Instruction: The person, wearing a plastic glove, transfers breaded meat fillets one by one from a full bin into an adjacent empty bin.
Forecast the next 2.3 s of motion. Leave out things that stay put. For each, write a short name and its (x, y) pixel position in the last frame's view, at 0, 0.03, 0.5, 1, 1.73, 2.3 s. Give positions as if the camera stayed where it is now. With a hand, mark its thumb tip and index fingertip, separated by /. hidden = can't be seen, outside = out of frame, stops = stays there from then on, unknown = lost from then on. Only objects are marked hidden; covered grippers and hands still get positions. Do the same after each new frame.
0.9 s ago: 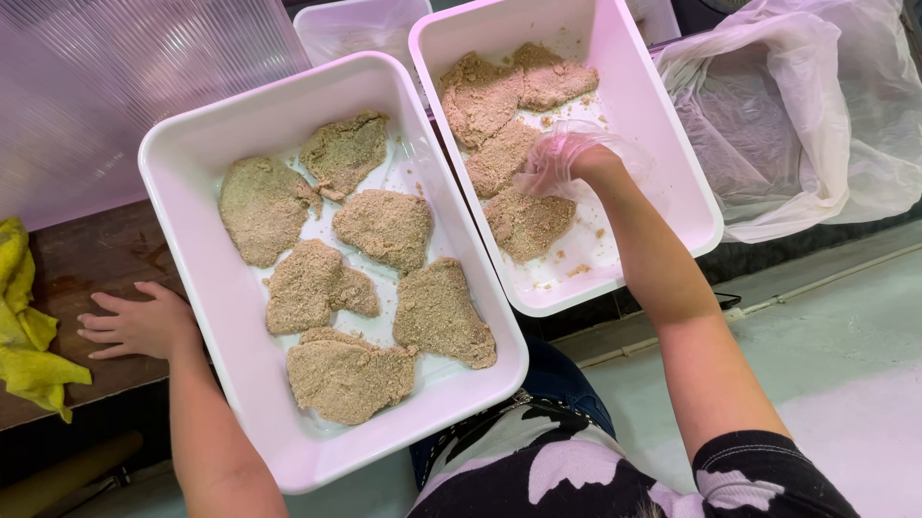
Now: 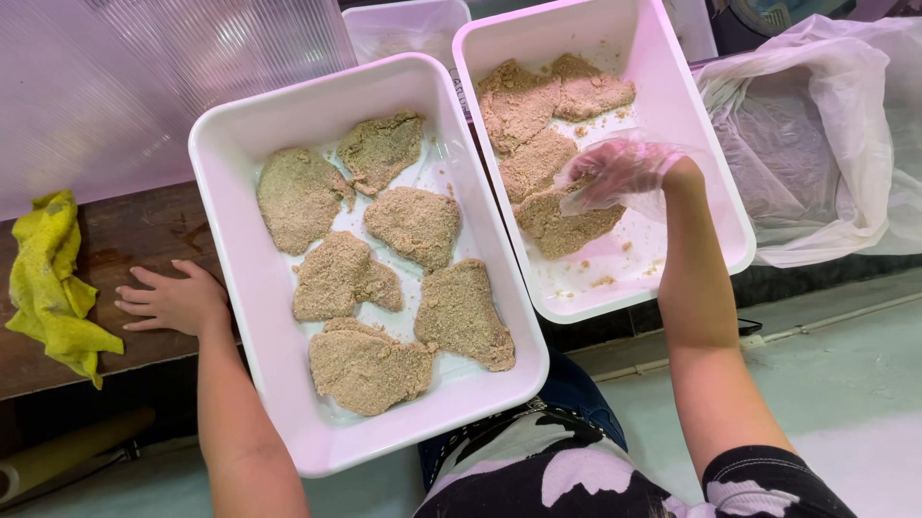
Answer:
breaded meat fillet: (568, 222) (568, 220) (560, 202) (566, 191) (371, 189) (282, 205)
right hand: (566, 210)/(589, 194) (568, 209)/(585, 195) (555, 183)/(576, 182) (555, 183)/(584, 180) (381, 169)/(393, 157) (268, 188)/(247, 163)

